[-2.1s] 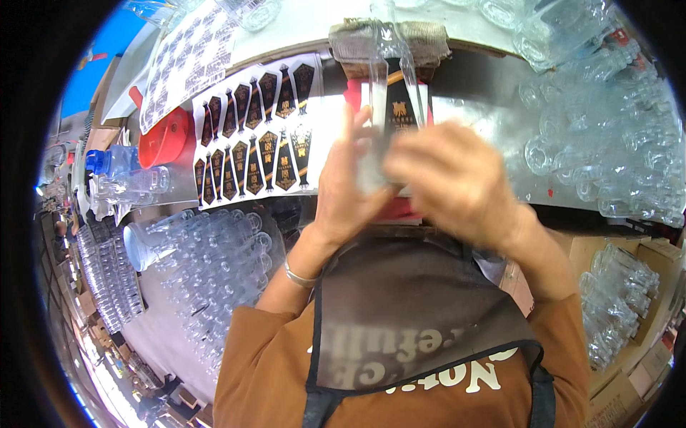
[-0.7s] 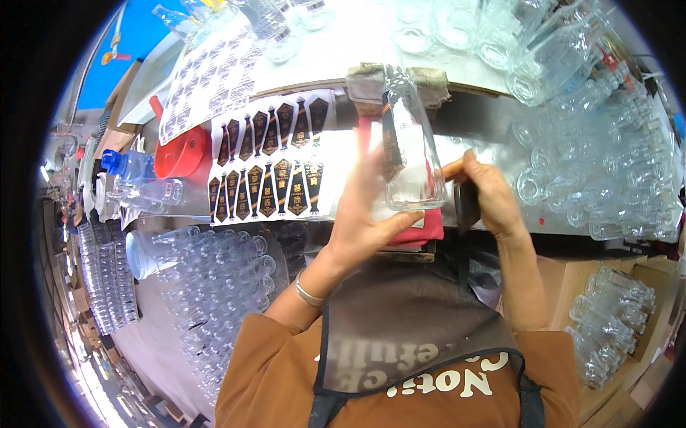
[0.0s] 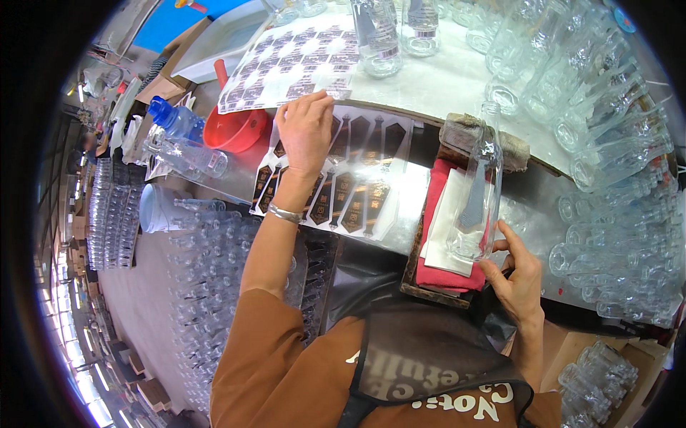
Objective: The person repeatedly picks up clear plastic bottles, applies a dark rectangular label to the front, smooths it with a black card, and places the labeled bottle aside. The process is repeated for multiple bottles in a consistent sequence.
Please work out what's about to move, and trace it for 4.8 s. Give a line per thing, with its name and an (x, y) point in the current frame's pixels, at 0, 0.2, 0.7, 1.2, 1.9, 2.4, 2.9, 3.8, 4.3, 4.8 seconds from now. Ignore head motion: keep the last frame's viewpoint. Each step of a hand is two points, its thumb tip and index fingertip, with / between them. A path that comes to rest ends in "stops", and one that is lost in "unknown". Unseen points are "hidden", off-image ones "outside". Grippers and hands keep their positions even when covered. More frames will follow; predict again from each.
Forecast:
clear bottle: (477, 193) (480, 198) (476, 186) (480, 193) (474, 195) (474, 199) (474, 196) (478, 199) (475, 208) (475, 199)
black smoothing card: hidden hidden hidden (497, 274) (481, 265) (488, 268) (488, 268) (505, 209) (467, 191) (471, 194)
barcode label: (322, 94) (372, 111) (479, 203) (481, 206) (472, 203) (472, 203) (471, 202) (474, 206) (475, 218) hidden
left hand: (334, 111)/(328, 93) (368, 129)/(368, 119) (460, 254)/(485, 223) (471, 212)/(482, 175) (459, 212)/(476, 176) (460, 209)/(479, 173) (462, 217)/(477, 177) (469, 218)/(482, 172) (462, 268)/(445, 175) (466, 261)/(435, 180)
right hand: (483, 263)/(500, 224) (471, 263)/(499, 211) (458, 257)/(493, 208) (495, 218)/(496, 194) (479, 216)/(488, 191) (496, 211)/(488, 194) (493, 213)/(487, 195) (513, 209)/(511, 186) (481, 188)/(475, 171) (482, 211)/(483, 202)

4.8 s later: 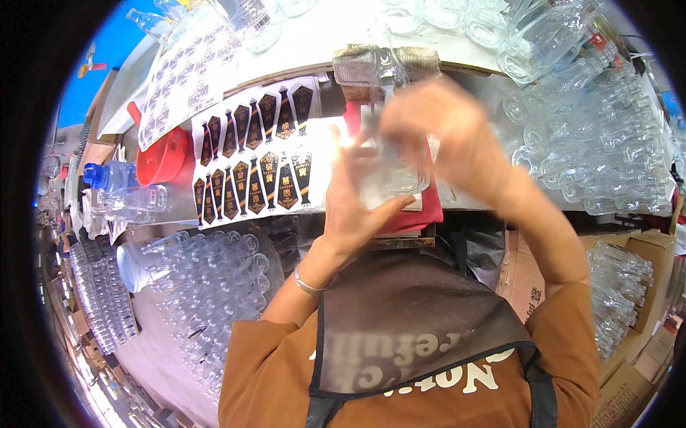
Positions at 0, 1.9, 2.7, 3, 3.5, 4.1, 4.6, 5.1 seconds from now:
clear bottle: (394, 128) (282, 2) (292, 14) (297, 20) stops
clear bottle: (400, 15) (400, 15) outside (398, 129) (397, 119) (402, 130) stops
black smoothing card: (377, 123) (470, 170) (495, 170) (463, 190) (440, 208) (468, 218) (395, 206) (460, 166)
black tie-shaped label: (302, 171) (302, 171) (302, 171) (302, 171) (302, 171) (302, 171) (362, 149) (411, 147)
right hand: (399, 136)/(394, 125) (478, 174)/(479, 160) (515, 148)/(496, 137) (453, 135)/(378, 119) (420, 148)/(421, 124) (463, 158)/(449, 143) (376, 158)/(374, 140) (420, 117)/(419, 115)

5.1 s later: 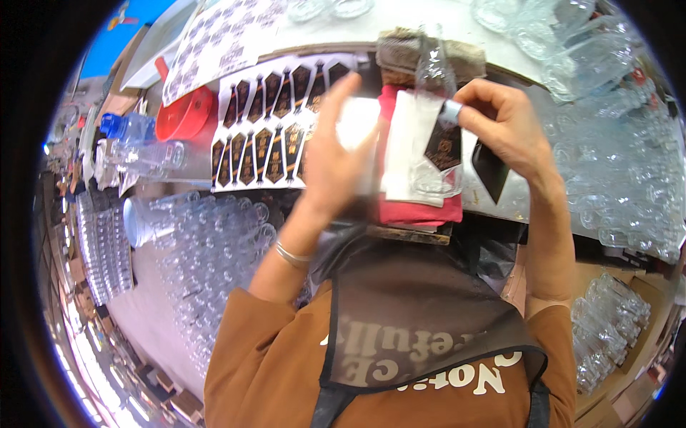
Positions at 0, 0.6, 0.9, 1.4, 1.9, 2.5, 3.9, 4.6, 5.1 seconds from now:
black smoothing card: (490, 169) (481, 165) (479, 163) (475, 158) (482, 184) (464, 205) (463, 218) (462, 216) (471, 214)
black tie-shaped label: (444, 141) (447, 141) (445, 139) (441, 138) (441, 138) (430, 138) (428, 130) stops
left hand: (385, 123)/(353, 79) (349, 173)/(337, 156) (347, 176)/(334, 160) (439, 143)/(387, 71) (447, 130)/(456, 78) unknown
right hand: (458, 113)/(456, 111) (451, 109)/(463, 100) (449, 109)/(461, 101) (441, 102)/(458, 99) (460, 110)/(454, 105) (444, 141)/(450, 110) (447, 152)/(447, 130) (443, 152)/(445, 133) (449, 149)/(446, 128)

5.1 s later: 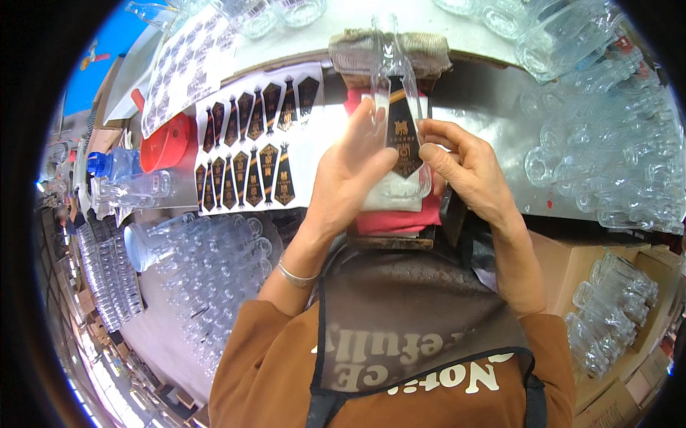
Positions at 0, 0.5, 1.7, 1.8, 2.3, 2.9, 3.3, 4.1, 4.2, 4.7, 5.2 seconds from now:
black smoothing card: (452, 214) (448, 150) (447, 92) (435, 67) (384, 173) (467, 95) (420, 106) (469, 90) (421, 186) hidden hidden
black tie-shaped label: (402, 131) (401, 134) (403, 133) (402, 132) (410, 115) (408, 130) (413, 135) (401, 129) (394, 131) (388, 126) (401, 131)
left hand: (393, 154)/(368, 102) (386, 73)/(377, 72) (375, 55)/(380, 71) (358, 54)/(380, 69) (324, 61)/(359, 73) (390, 168)/(348, 91) (412, 193)/(360, 115) (399, 193)/(356, 116) (395, 195)/(359, 124) (402, 193)/(368, 126) (221, 99)/(206, 84)
right hand: (421, 149)/(419, 126) (402, 72)/(412, 100) (457, 75)/(448, 55) (437, 56)/(429, 35) (408, 170)/(385, 164) (448, 101)/(437, 81) (427, 107)/(410, 87) (449, 89)/(442, 70) (437, 200)/(427, 189) (438, 177)/(433, 154) (436, 200)/(446, 145)

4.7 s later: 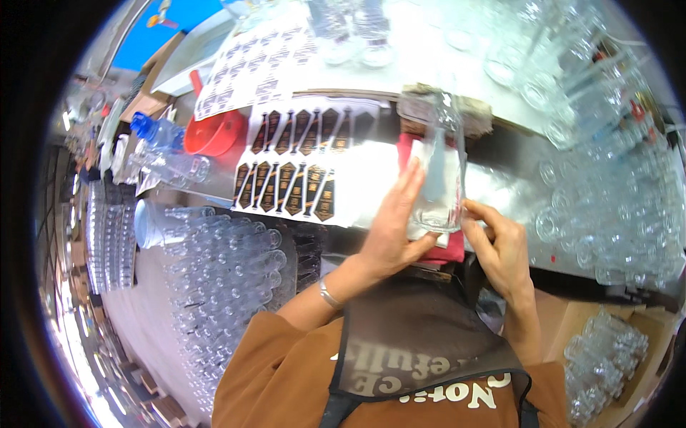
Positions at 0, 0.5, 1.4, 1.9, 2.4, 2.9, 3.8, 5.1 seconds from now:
black smoothing card: hidden hidden hidden (464, 240) (462, 242) (495, 187) (424, 199) (464, 100)
barcode label: hidden (275, 91) (443, 178) (441, 175) (440, 176) (443, 176) hidden (451, 175)
left hand: (433, 231)/(420, 168) (284, 108)/(274, 89) (439, 194)/(455, 154) (437, 190)/(445, 150) (436, 190)/(443, 149) (433, 192)/(444, 151) (448, 236)/(403, 156) (407, 103)/(403, 71)
right hand: (467, 221)/(466, 202) (461, 242)/(477, 196) (442, 233)/(463, 186) (454, 187)/(454, 168) (451, 188)/(453, 172) (516, 163)/(502, 161) (437, 197)/(431, 180) (450, 115)/(458, 105)

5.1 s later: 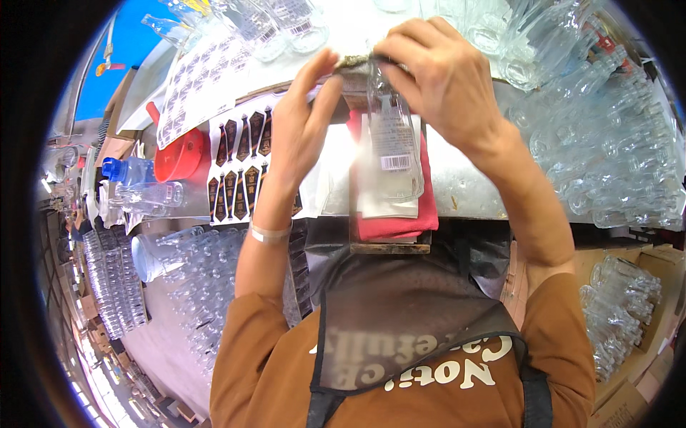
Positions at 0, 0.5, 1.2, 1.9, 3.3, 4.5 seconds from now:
clear bottle: (393, 134) (376, 79) outside hidden hidden hidden
clear bottle: hidden outside outside (376, 122) (403, 133) (394, 136)
black smoothing card: (388, 62) (476, 179) (484, 170) (479, 215) (448, 228) (438, 212)
barcode label: (393, 143) (381, 92) outside hidden hidden hidden
black tie-shaped label: (291, 194) (291, 194) (291, 194) (291, 194) (291, 194) (391, 148)
left hand: (335, 83)/(327, 52) (367, 6)/outside unknown
right hand: (376, 82)/(384, 70) (483, 174)/(480, 163) (489, 168)/(487, 159) (462, 156)/(449, 137) (430, 182)/(424, 161) (404, 159)/(410, 130)

